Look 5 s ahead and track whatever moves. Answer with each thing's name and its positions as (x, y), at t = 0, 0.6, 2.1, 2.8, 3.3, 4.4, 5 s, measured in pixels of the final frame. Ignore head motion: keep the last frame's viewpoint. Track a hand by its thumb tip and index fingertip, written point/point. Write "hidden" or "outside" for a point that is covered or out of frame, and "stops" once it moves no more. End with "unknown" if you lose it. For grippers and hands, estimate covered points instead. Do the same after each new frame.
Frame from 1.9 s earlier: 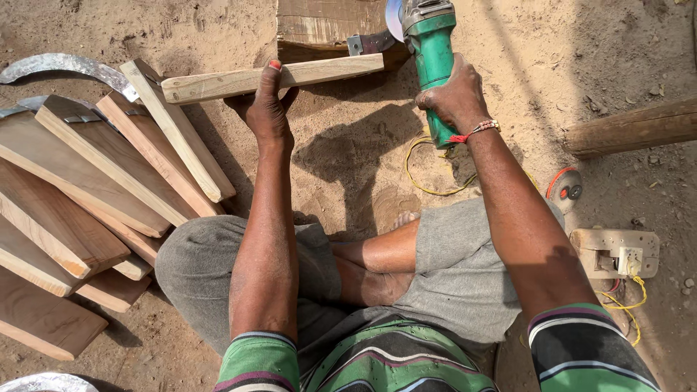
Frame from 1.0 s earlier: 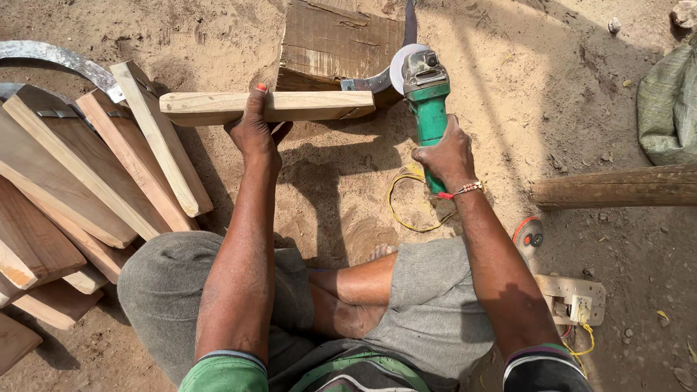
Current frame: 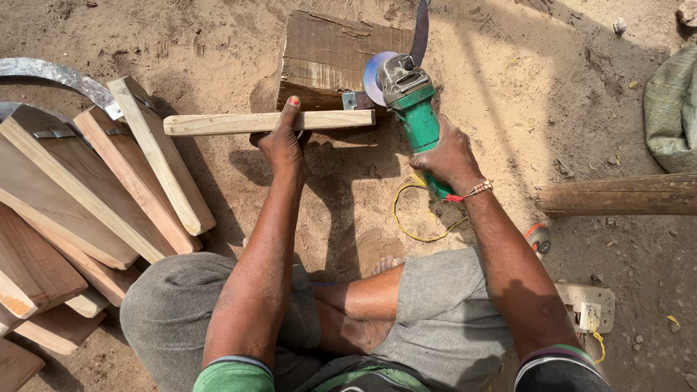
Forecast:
green angle grinder: (417, 118) (394, 147) (412, 99) (409, 88) (418, 92) (419, 129) (395, 150)
pale wooden board with curved blade: (270, 122) (205, 94) (203, 102) (202, 109) (200, 108) (206, 104) (224, 106)
left hand: (294, 101)/(294, 110) (245, 87)/(243, 92) (237, 98)/(182, 86) (228, 98)/(187, 92) (231, 99)/(187, 93) (251, 95)/(186, 100) (263, 93)/(188, 104)
right hand: (415, 161)/(429, 129) (393, 187)/(408, 161) (420, 148)/(434, 119) (413, 130)/(428, 97) (416, 138)/(433, 102) (414, 167)/(435, 136) (398, 185)/(413, 157)

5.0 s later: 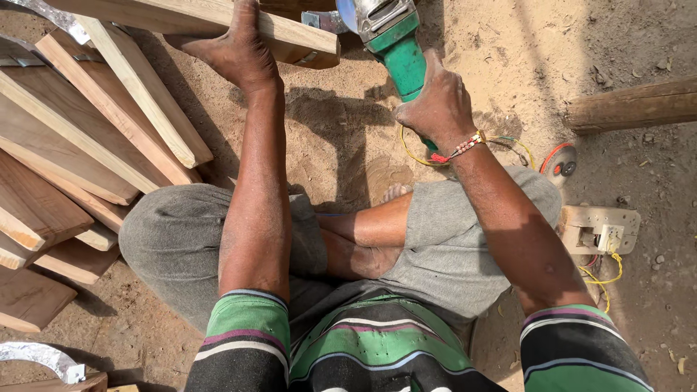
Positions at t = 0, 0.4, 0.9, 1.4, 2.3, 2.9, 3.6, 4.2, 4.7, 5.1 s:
green angle grinder: (404, 63) (402, 71) (393, 71) outside (420, 12) (405, 29) (398, 75) (405, 65) (411, 59) outside
pale wooden board with curved blade: (202, 20) (218, 5) outside outside outside (169, 13) (185, 8) outside outside outside
left hand: outside/(163, 20) (268, 3)/(153, 9) (277, 2)/outside (249, 2)/outside (232, 3)/outside (211, 2)/(142, 9) outside/(167, 10) outside (294, 1)/outside (287, 3)/outside
right hand: (407, 105)/(425, 70) (396, 119)/(415, 79) (386, 122)/(403, 88) (427, 29)/outside (421, 69)/(442, 30) (420, 73)/(437, 35) (398, 119)/(418, 83) (391, 110)/(409, 80) (398, 106)/(418, 74) (434, 22)/outside

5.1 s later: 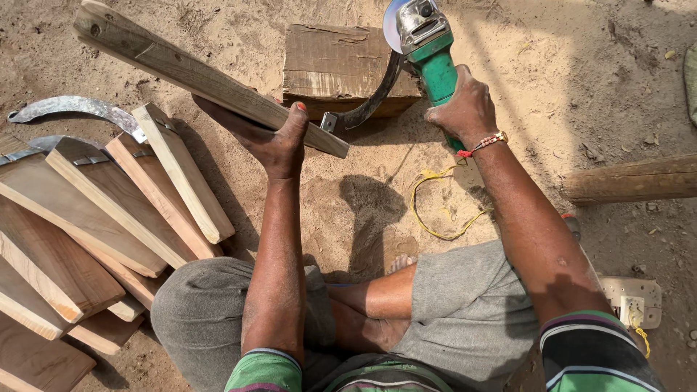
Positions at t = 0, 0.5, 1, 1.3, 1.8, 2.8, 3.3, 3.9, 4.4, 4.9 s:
green angle grinder: (437, 71) (412, 138) (443, 51) (449, 121) (411, 159) (465, 125) (428, 100) (413, 128) (389, 168) (414, 129)
pale wooden board with curved blade: (215, 84) (215, 87) (220, 75) (384, 195) (388, 241) (381, 247) (197, 114) (214, 116) (222, 114) (228, 113)
left hand: (305, 110)/(203, 103) (297, 111)/(197, 101) (312, 105)/(206, 85) (404, 217)/(401, 187) (410, 267)/(424, 268) (394, 243)/(383, 219) (181, 94)/(137, 77) (192, 91)/(144, 74) (204, 87)/(139, 76) (215, 86)/(149, 64)
right hand: (429, 116)/(450, 84) (406, 177)/(420, 150) (449, 104)/(469, 69) (448, 164)/(452, 139) (419, 192)/(422, 161) (448, 160)/(462, 140) (423, 140)/(441, 115) (412, 167)/(430, 141) (391, 206)/(400, 183) (412, 165)/(425, 136)

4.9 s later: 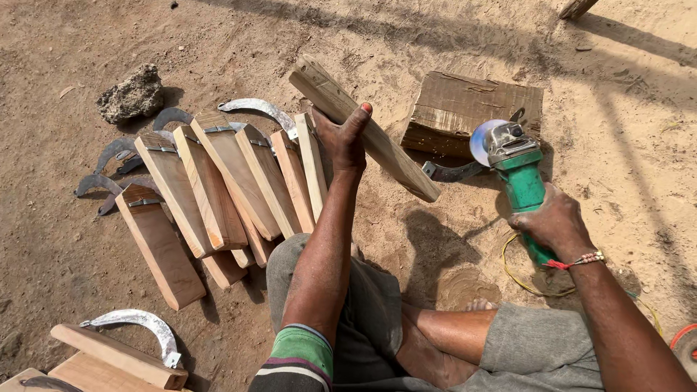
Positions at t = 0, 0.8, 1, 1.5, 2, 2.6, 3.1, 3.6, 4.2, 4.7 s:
green angle grinder: (523, 185) (565, 125) (579, 167) (511, 225) (544, 192) (561, 170) (553, 166) (554, 162) (542, 164) (518, 205)
pale wooden board with curved blade: (365, 133) (350, 134) (440, 234) (473, 290) (482, 295) (483, 301) (489, 309) (489, 313) (486, 312) (477, 310)
left hand: (366, 109)/(321, 89) (367, 127)/(328, 90) (453, 228)/(447, 206) (494, 325)/(507, 329) (499, 331)/(516, 334) (504, 343)/(517, 341) (505, 357)/(521, 351) (510, 354)/(523, 351) (504, 352)/(518, 348) (499, 344)/(510, 345)
right hand: (513, 220)/(534, 195) (560, 170)/(592, 146) (563, 211)/(579, 189) (509, 258)/(519, 228) (530, 223)/(559, 207) (541, 208)/(571, 193) (536, 205)/(563, 192) (535, 201)/(564, 185) (528, 208)/(552, 193) (525, 242)/(530, 211)

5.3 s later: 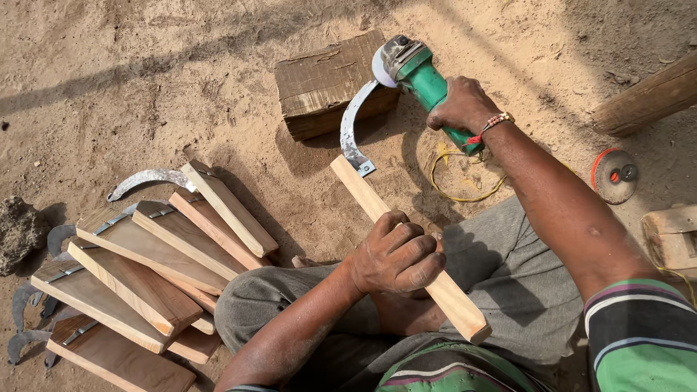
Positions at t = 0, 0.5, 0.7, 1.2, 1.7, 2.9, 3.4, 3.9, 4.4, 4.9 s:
green angle grinder: (426, 86) (437, 91) (442, 91) (427, 91) (390, 170) (413, 107) (411, 90) (420, 118) (422, 115) (454, 82)
pale wooden board with curved blade: (409, 248) (228, 173) (211, 179) (203, 176) (206, 174) (214, 173) (209, 169) (210, 162) (209, 162) (296, 233)
left hand: (441, 251)/(440, 256) (239, 161)/(180, 150) (219, 171)/(170, 158) (197, 167)/(162, 160) (198, 164)/(154, 162) (177, 161)/(186, 156) (186, 159)/(191, 153) (200, 150)/(168, 163) (206, 154)/(166, 164) (309, 215)/(281, 199)
right hand: (436, 125)/(449, 95) (440, 127)/(446, 108) (442, 129)/(448, 110) (430, 128)/(438, 107) (396, 205)/(400, 181) (423, 143)/(437, 110) (424, 129)/(437, 94) (424, 155)/(432, 134) (427, 150)/(436, 122) (458, 121)/(459, 101)

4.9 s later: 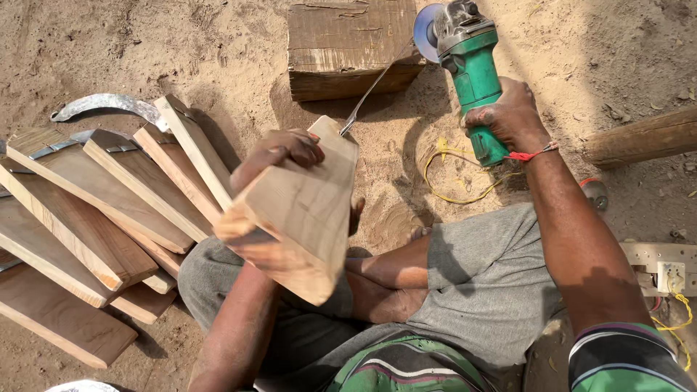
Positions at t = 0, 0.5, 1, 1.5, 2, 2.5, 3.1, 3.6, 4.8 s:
green angle grinder: (476, 78) (425, 143) (478, 83) (540, 66) (546, 71) (557, 76) (542, 71) hidden hidden
pale wooden board with curved blade: (300, 207) (397, 244) (418, 208) (344, 5) (369, 4) (332, 75) (306, 58) outside outside
reddish-brown wooden board with curved blade: (60, 319) (60, 319) (60, 319) (60, 319) (60, 319) (60, 319) (60, 319) (60, 319) outside
left hand: (317, 190)/(290, 165) (424, 259)/(432, 265) (442, 207)/(390, 156) outside outside (358, 46)/outside (328, 65)/outside outside outside
right hand: (470, 120)/(475, 100) (434, 177)/(436, 148) (464, 111)/(467, 99) (511, 94)/(519, 80) (516, 99)/(525, 83) (522, 103)/(533, 87) (515, 100)/(525, 84) unknown

